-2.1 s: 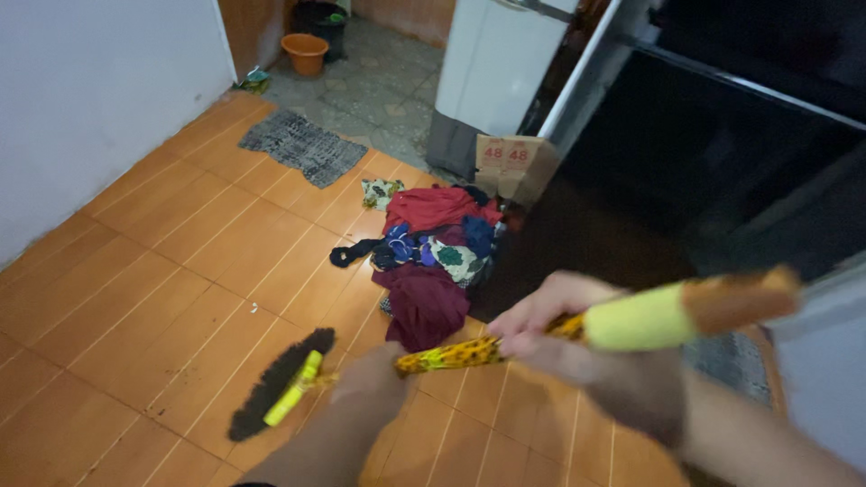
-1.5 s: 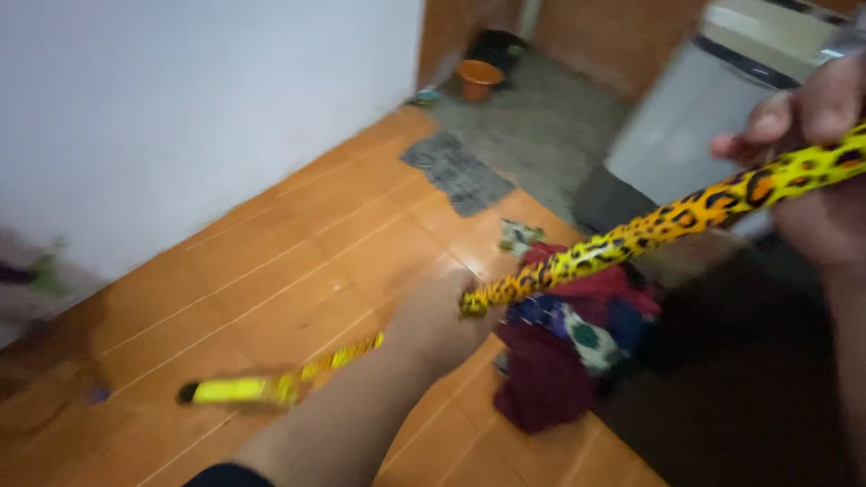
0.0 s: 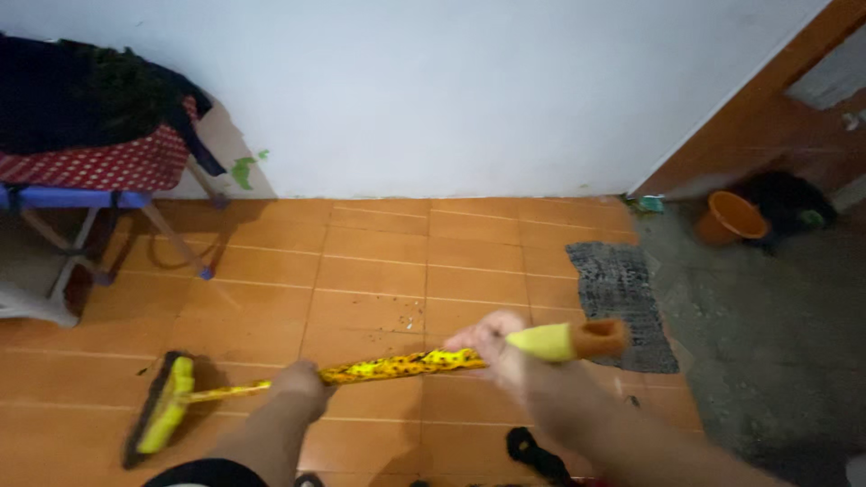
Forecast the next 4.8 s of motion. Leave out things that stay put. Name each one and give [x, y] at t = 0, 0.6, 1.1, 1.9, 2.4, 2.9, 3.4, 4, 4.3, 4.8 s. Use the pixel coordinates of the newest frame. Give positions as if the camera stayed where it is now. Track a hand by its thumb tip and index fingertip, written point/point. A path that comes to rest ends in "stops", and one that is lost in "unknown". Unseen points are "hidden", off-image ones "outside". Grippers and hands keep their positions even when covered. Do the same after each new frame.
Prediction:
yellow leopard-print broom: [338, 375] [381, 277] [270, 327] [519, 246] [572, 272] [613, 153] [525, 178] [528, 132] [476, 177] [629, 84]
left hand: [346, 385]/[326, 379] [387, 295]/[377, 289] [283, 337]/[278, 343] [529, 274]/[500, 272] [541, 301]/[535, 293] [599, 186]/[585, 184] [501, 223]/[504, 218] [513, 175]/[504, 161] [448, 219]/[434, 222] [598, 121]/[591, 125]
right hand: [483, 335]/[473, 346] [636, 200]/[636, 199] [337, 312]/[349, 317] [865, 100]/[827, 137] [783, 115]/[794, 147] [821, 41]/[826, 74] [680, 58]/[684, 86] [643, 52]/[650, 57] [574, 112]/[577, 119] outside/[780, 6]

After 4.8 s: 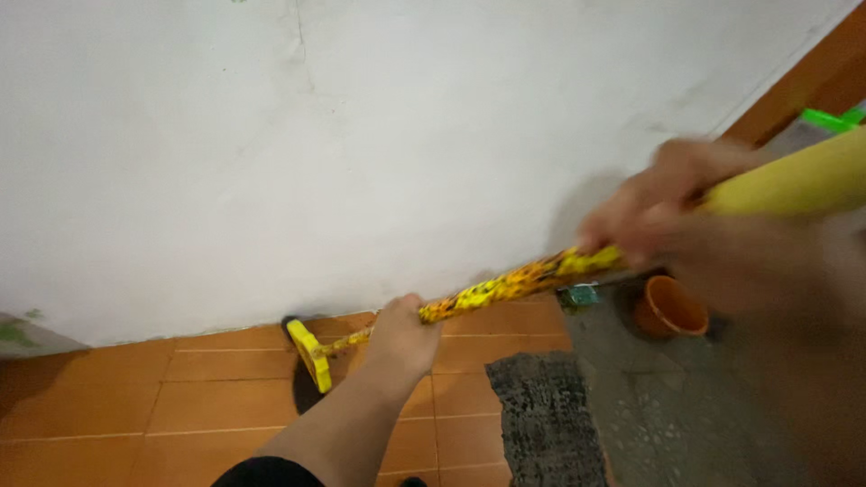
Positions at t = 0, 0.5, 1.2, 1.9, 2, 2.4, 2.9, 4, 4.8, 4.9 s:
yellow leopard-print broom: [433, 313] [294, 342] [62, 433] [388, 334] [434, 318] [574, 242] [543, 244] [611, 187] [589, 280] [627, 285]
left hand: [434, 320]/[428, 319] [302, 328]/[287, 338] [96, 426]/[59, 430] [391, 351]/[376, 346] [438, 339]/[424, 330] [575, 278]/[554, 274] [532, 283]/[533, 272] [610, 225]/[604, 228] [543, 308]/[538, 308] [575, 312]/[572, 313]
right hand: [641, 224]/[663, 246] [487, 299]/[498, 299] [143, 441]/[142, 432] [518, 292]/[526, 300] [588, 271]/[600, 283] outside/[834, 197] [741, 148]/[744, 182] outside [785, 258]/[778, 266] [851, 275]/[844, 284]

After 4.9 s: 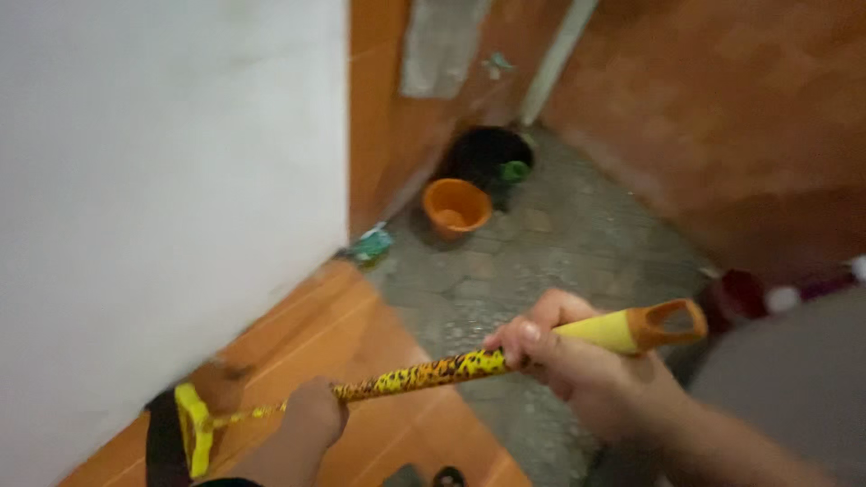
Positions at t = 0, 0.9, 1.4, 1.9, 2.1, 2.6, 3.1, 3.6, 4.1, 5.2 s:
yellow leopard-print broom: [349, 392] [515, 328] [667, 331] [699, 343] [794, 340] [746, 363] [774, 307] [750, 311] [598, 310] [308, 391]
left hand: [338, 400]/[338, 399] [471, 344]/[452, 339] [609, 348]/[601, 341] [638, 359]/[627, 352] [746, 362]/[725, 352] [682, 382]/[664, 369] [732, 314]/[705, 309] [720, 320]/[693, 314] [576, 307]/[554, 307] [310, 395]/[297, 405]
right hand: [532, 330]/[533, 340] [734, 333]/[727, 342] outside outside outside outside outside outside [684, 291]/[679, 281] [377, 379]/[376, 364]

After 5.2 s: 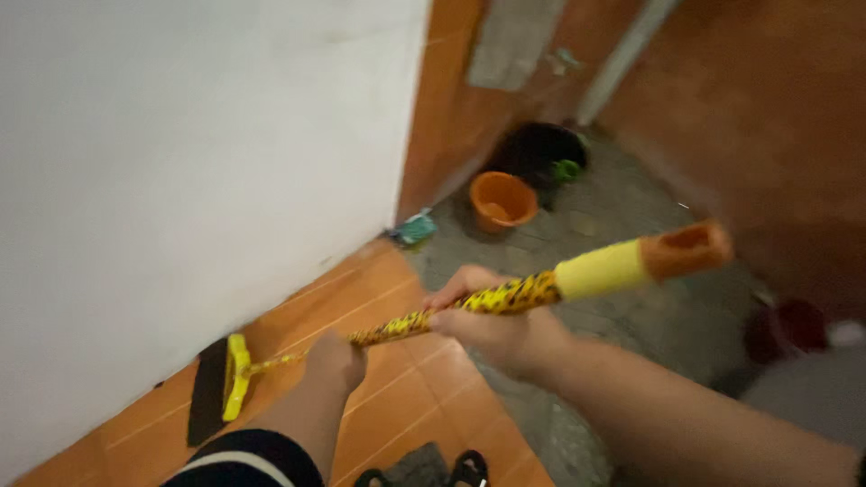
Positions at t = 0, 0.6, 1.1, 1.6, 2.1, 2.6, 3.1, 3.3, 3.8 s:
yellow leopard-print broom: [368, 337] [528, 295] [433, 320] [405, 361] [459, 309] outside outside outside [179, 417]
left hand: [362, 348]/[349, 355] [511, 305]/[505, 299] [422, 334]/[414, 328] [399, 370]/[389, 374] [470, 305]/[445, 316] outside outside outside [229, 411]/[218, 411]
right hand: [438, 323]/[438, 312] [649, 291]/[654, 286] [466, 294]/[471, 298] [469, 340]/[462, 338] [636, 236]/[615, 231] [161, 466]/[160, 459] outside outside [190, 378]/[204, 385]

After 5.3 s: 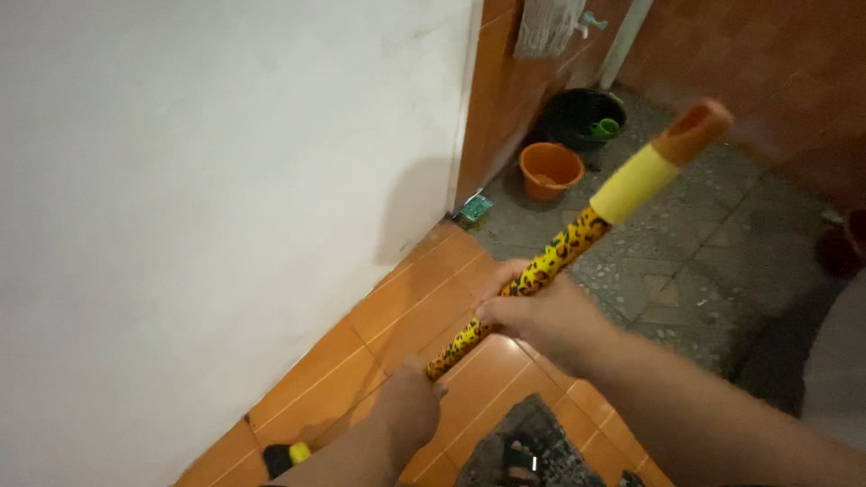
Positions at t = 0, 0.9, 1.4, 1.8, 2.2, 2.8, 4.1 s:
yellow leopard-print broom: [440, 364] [559, 249] [554, 227] [451, 310] [475, 292] [562, 212] [709, 183]
left hand: [443, 381]/[424, 375] [559, 255]/[542, 248] [546, 255]/[525, 241] [437, 335]/[427, 324] [459, 315]/[450, 301] [547, 236]/[552, 222] [718, 242]/[724, 237]
right hand: [482, 303]/[491, 299] [591, 217]/[595, 208] [642, 106]/[651, 104] [495, 249]/[508, 237] [529, 240]/[542, 227] [618, 178]/[626, 181] outside

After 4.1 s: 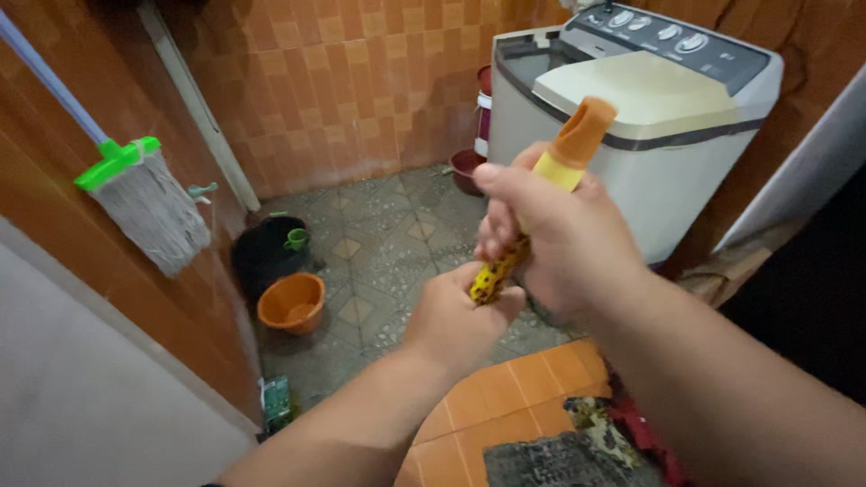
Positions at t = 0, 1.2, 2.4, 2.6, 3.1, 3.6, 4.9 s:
yellow leopard-print broom: [484, 285] [541, 362] [588, 315] [595, 309] [561, 268] [549, 204] [561, 224]
left hand: [513, 299]/[508, 289] [547, 365]/[530, 340] [595, 309]/[566, 308] [604, 302]/[580, 308] [576, 258]/[567, 246] [585, 202]/[555, 204] [595, 236]/[585, 209]
right hand: [493, 174]/[518, 178] [560, 302]/[583, 312] [617, 200]/[645, 211] [614, 208]/[647, 212] [567, 209]/[606, 208] [569, 46]/[571, 76] [538, 147]/[565, 162]

